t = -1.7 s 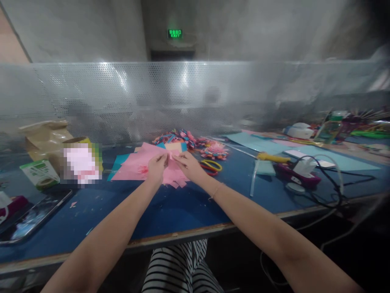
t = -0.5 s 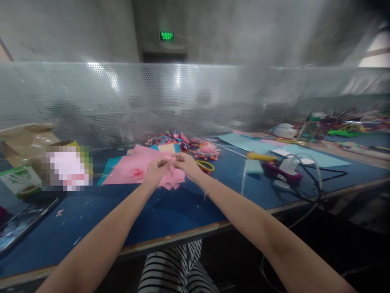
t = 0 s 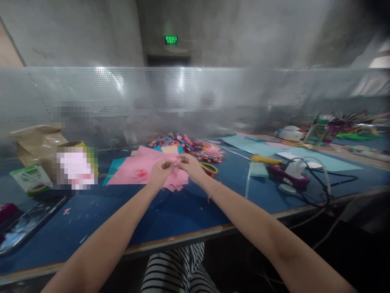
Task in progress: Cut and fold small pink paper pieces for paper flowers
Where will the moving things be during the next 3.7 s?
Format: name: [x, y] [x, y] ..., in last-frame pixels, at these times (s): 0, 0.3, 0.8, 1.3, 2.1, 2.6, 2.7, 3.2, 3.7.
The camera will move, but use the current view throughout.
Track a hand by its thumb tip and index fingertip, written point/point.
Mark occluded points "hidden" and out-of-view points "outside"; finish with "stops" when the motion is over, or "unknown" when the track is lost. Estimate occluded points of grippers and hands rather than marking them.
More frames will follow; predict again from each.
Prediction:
right hand: [176, 164]/[177, 158] [177, 162]/[176, 158] [178, 161]/[178, 157] [178, 160]/[178, 161] [179, 159]/[180, 161] [178, 160]/[180, 163] [176, 161]/[180, 164] [174, 165]/[179, 166] [173, 175]/[175, 171]

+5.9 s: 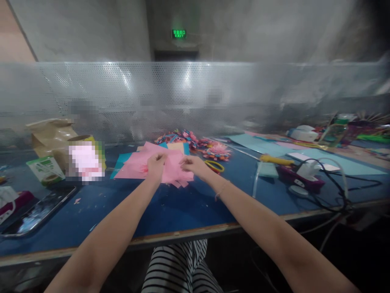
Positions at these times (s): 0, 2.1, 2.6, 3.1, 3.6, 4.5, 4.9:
small pink paper piece: [172, 163] [174, 161] [175, 159] [174, 159] [179, 158] stops
scissors with red and yellow handles: [211, 165] [203, 164] [202, 160] [198, 158] [191, 156] stops
left hand: [167, 154]/[167, 155] [171, 161]/[168, 158] [170, 156]/[172, 157] [171, 153]/[173, 158] [178, 156]/[180, 166] [182, 159]/[176, 164] [180, 159]/[176, 165]
right hand: [182, 167]/[180, 164] [204, 169]/[207, 162] [204, 166]/[207, 163] unknown

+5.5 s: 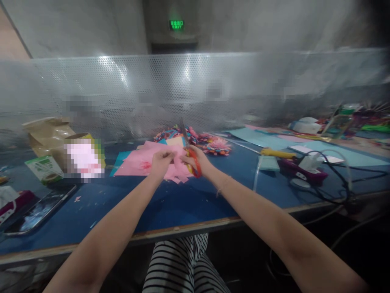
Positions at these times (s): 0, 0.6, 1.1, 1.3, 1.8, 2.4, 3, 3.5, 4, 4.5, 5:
small pink paper piece: [178, 155] [178, 155] [179, 154] [177, 153] [170, 152] [173, 149] [173, 148] [174, 150] [179, 154] [182, 156] [163, 145]
scissors with red and yellow handles: [188, 150] [187, 150] [189, 151] [188, 152] [187, 156] [186, 158] [186, 158] [192, 151] [192, 149] [194, 146] [183, 154]
left hand: [177, 153]/[175, 157] [175, 152]/[174, 157] [181, 156]/[176, 162] [178, 154]/[176, 159] [165, 147]/[167, 153] [170, 148]/[172, 155] [170, 148]/[173, 155] [172, 150]/[172, 153] [178, 155]/[176, 155] [186, 162]/[178, 162] [173, 146]/[174, 153]
right hand: [179, 159]/[183, 150] [178, 160]/[183, 151] [179, 159]/[185, 151] [179, 157]/[184, 151] [183, 162]/[184, 159] [182, 163]/[182, 163] [182, 163]/[182, 163] [183, 157]/[187, 152] [182, 156]/[187, 149] [182, 154]/[189, 148] [178, 159]/[180, 156]

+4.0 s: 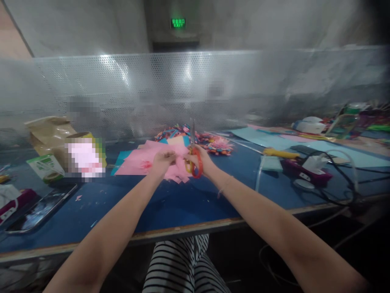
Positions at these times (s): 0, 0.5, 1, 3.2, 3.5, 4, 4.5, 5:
small pink paper piece: [180, 153] [183, 156] [164, 144] [169, 146] [169, 147] [174, 148] [182, 157] [174, 148]
scissors with red and yellow handles: [194, 149] [195, 146] [184, 153] [185, 157] [186, 155] [189, 152] [200, 148] [192, 150]
left hand: [180, 155]/[177, 154] [187, 162]/[179, 162] [174, 146]/[175, 152] [176, 148]/[174, 163] [176, 149]/[176, 162] [179, 155]/[176, 165] [186, 164]/[185, 170] [172, 149]/[172, 153]
right hand: [183, 156]/[188, 149] [184, 153]/[190, 148] [180, 159]/[181, 156] [179, 158]/[180, 161] unknown

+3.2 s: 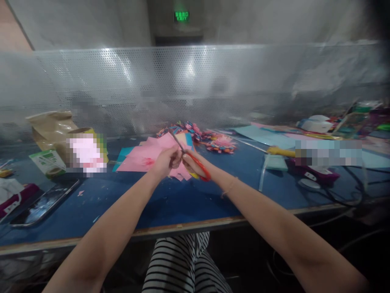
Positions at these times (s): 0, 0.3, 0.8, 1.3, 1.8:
small pink paper piece: [171, 143] [171, 144] [176, 145] [184, 154] [176, 145]
scissors with red and yellow handles: [187, 155] [189, 153] [191, 149] [202, 145] [195, 147]
left hand: [178, 145]/[176, 160] [178, 145]/[178, 159] [181, 153]/[178, 163] [188, 162]/[187, 168] [174, 145]/[174, 150]

